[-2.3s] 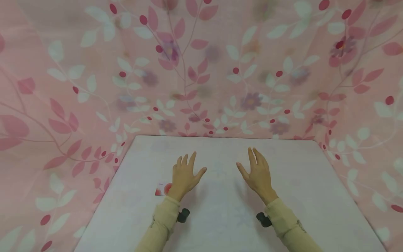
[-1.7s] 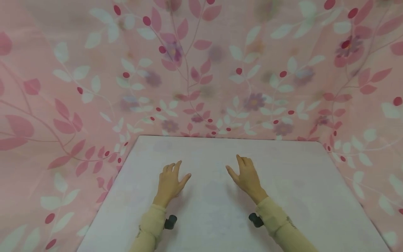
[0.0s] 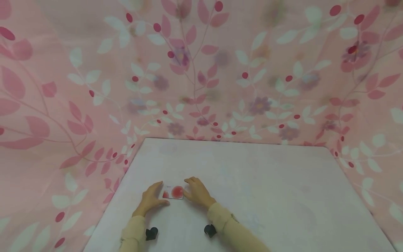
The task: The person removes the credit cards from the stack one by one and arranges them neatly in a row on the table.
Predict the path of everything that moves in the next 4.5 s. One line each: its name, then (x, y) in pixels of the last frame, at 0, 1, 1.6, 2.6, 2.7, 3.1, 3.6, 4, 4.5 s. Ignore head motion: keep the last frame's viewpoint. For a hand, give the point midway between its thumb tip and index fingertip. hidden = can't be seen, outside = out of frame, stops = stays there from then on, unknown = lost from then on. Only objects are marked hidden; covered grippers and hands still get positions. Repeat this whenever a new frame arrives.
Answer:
white card with red circles: (173, 193) (173, 193) (174, 192) (174, 192) (174, 191) (173, 192) (180, 188) (187, 185) (196, 182)
left hand: (163, 194) (167, 194) (168, 192) (168, 193) (168, 193) (169, 195) (173, 189) (178, 186) (188, 185)
right hand: (182, 187) (175, 195) (176, 194) (175, 192) (175, 193) (175, 193) (182, 189) (188, 186) (201, 184)

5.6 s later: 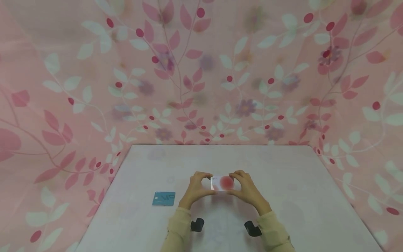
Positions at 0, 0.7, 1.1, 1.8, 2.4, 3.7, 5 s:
white card with red circles: (223, 183) (247, 181) (259, 180) (266, 179) (265, 183) stops
left hand: (214, 184) (239, 183) (251, 181) (258, 179) (256, 184) (255, 184) (251, 184)
right hand: (227, 185) (252, 182) (264, 181) (271, 181) (269, 185) stops

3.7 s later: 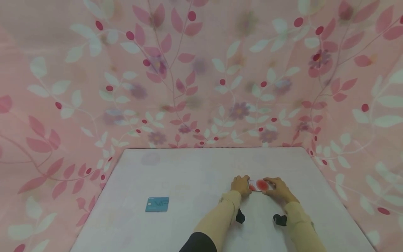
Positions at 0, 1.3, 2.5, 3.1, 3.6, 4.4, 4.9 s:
left hand: (250, 187) (246, 187) (232, 194) (218, 198) (198, 199) (166, 200) (152, 203)
right hand: (263, 188) (264, 186) (260, 194) (245, 198) (228, 198) (202, 195) (188, 192)

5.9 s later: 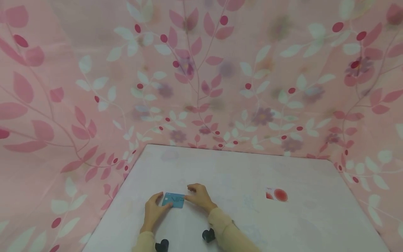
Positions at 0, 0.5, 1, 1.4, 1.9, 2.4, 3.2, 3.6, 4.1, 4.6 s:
blue VIP card: (173, 200) (174, 200) (174, 200) (174, 200) (174, 200) (174, 201) (173, 202) (175, 200) (180, 199) (188, 200)
left hand: (165, 199) (168, 202) (169, 202) (168, 201) (169, 200) (169, 200) (167, 203) (168, 202) (172, 202) (178, 201)
right hand: (184, 193) (176, 201) (176, 203) (177, 203) (177, 202) (177, 205) (176, 203) (179, 203) (184, 200) (192, 201)

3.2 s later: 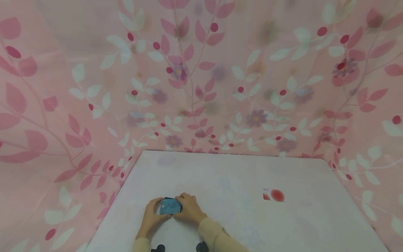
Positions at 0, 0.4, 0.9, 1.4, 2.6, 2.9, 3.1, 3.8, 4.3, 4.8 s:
blue VIP card: (171, 206) (172, 205) (177, 204) (185, 204) (207, 197) (214, 196) (218, 195) (229, 195) (237, 194) (243, 189)
left hand: (165, 208) (166, 207) (169, 206) (175, 205) (198, 199) (205, 197) (210, 196) (221, 195) (229, 193) (236, 190)
right hand: (173, 207) (176, 207) (181, 205) (189, 205) (212, 199) (219, 198) (223, 197) (235, 196) (243, 196) (249, 192)

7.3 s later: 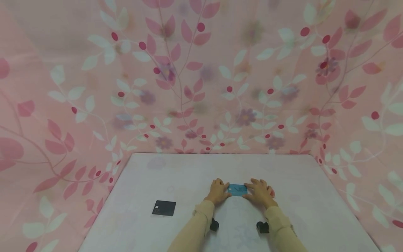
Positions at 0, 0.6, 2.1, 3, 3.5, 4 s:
right hand: (244, 192) (247, 193) (250, 195) (254, 195) stops

